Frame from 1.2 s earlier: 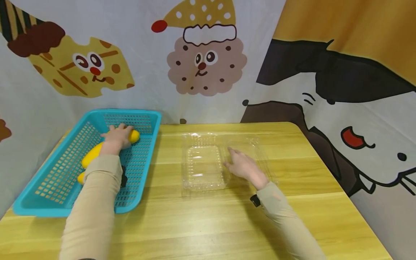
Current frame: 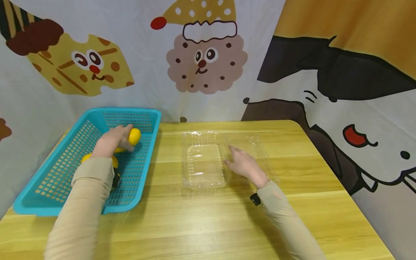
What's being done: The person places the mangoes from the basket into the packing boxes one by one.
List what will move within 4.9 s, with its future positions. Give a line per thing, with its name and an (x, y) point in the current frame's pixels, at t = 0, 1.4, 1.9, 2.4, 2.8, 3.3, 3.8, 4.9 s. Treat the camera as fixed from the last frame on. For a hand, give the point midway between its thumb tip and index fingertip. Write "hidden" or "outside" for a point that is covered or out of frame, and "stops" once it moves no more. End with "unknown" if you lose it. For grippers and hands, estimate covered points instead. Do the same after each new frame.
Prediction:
small yellow mango: (128, 139) (176, 122) (200, 135) (209, 149) stops
left hand: (133, 137) (183, 119) (206, 131) (214, 143) (215, 143) (214, 146) (211, 137) (147, 129)

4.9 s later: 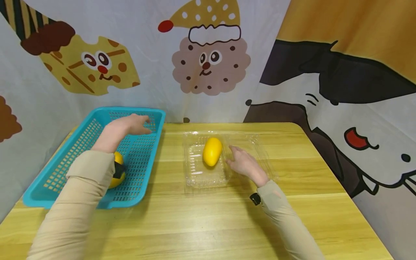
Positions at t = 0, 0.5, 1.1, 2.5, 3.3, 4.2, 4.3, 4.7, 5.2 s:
yellow mango: (116, 158) (116, 158) (109, 157) (126, 140) (163, 134) (196, 143) (197, 143) (199, 145) (197, 154)
left hand: (151, 128) (118, 151) (110, 155) (133, 136) (171, 129) (201, 138) (203, 139) stops

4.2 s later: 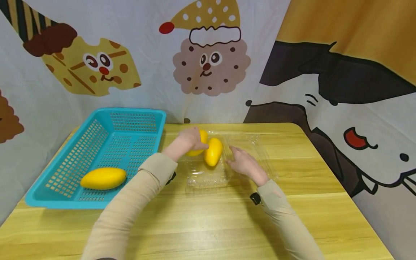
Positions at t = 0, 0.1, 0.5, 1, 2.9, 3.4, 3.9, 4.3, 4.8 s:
yellow mango: (197, 143) (198, 144) (200, 145) (197, 154) stops
left hand: (202, 138) (204, 139) (205, 139) (206, 141) (143, 146) (120, 168) (113, 177) (106, 178) (104, 177)

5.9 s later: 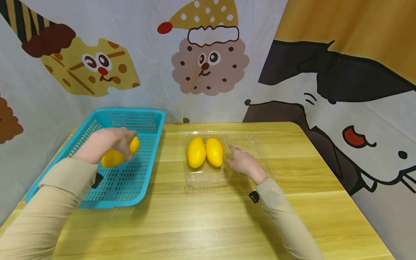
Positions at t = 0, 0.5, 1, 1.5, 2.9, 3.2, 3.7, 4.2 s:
yellow mango: (120, 152) (140, 140) (169, 140) (194, 153) (204, 171) (206, 173) (210, 174) (210, 174)
left hand: (132, 148) (151, 137) (179, 140) (204, 151) (216, 169) (214, 165) (198, 141) (185, 153)

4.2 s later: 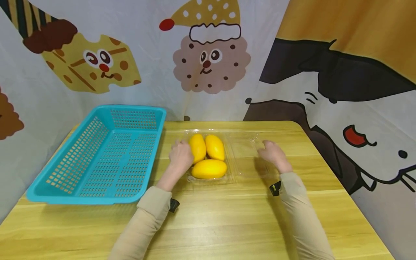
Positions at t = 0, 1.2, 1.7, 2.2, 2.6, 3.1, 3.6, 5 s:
left hand: (186, 151) (186, 149) (191, 147) (199, 146) (201, 154) (200, 157) (199, 166) (205, 183)
right hand: (263, 144) (274, 130) (263, 121) (246, 122) (240, 134) (239, 137) stops

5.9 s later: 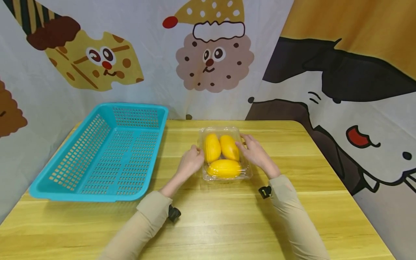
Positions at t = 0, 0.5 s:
left hand: (202, 152) (201, 139)

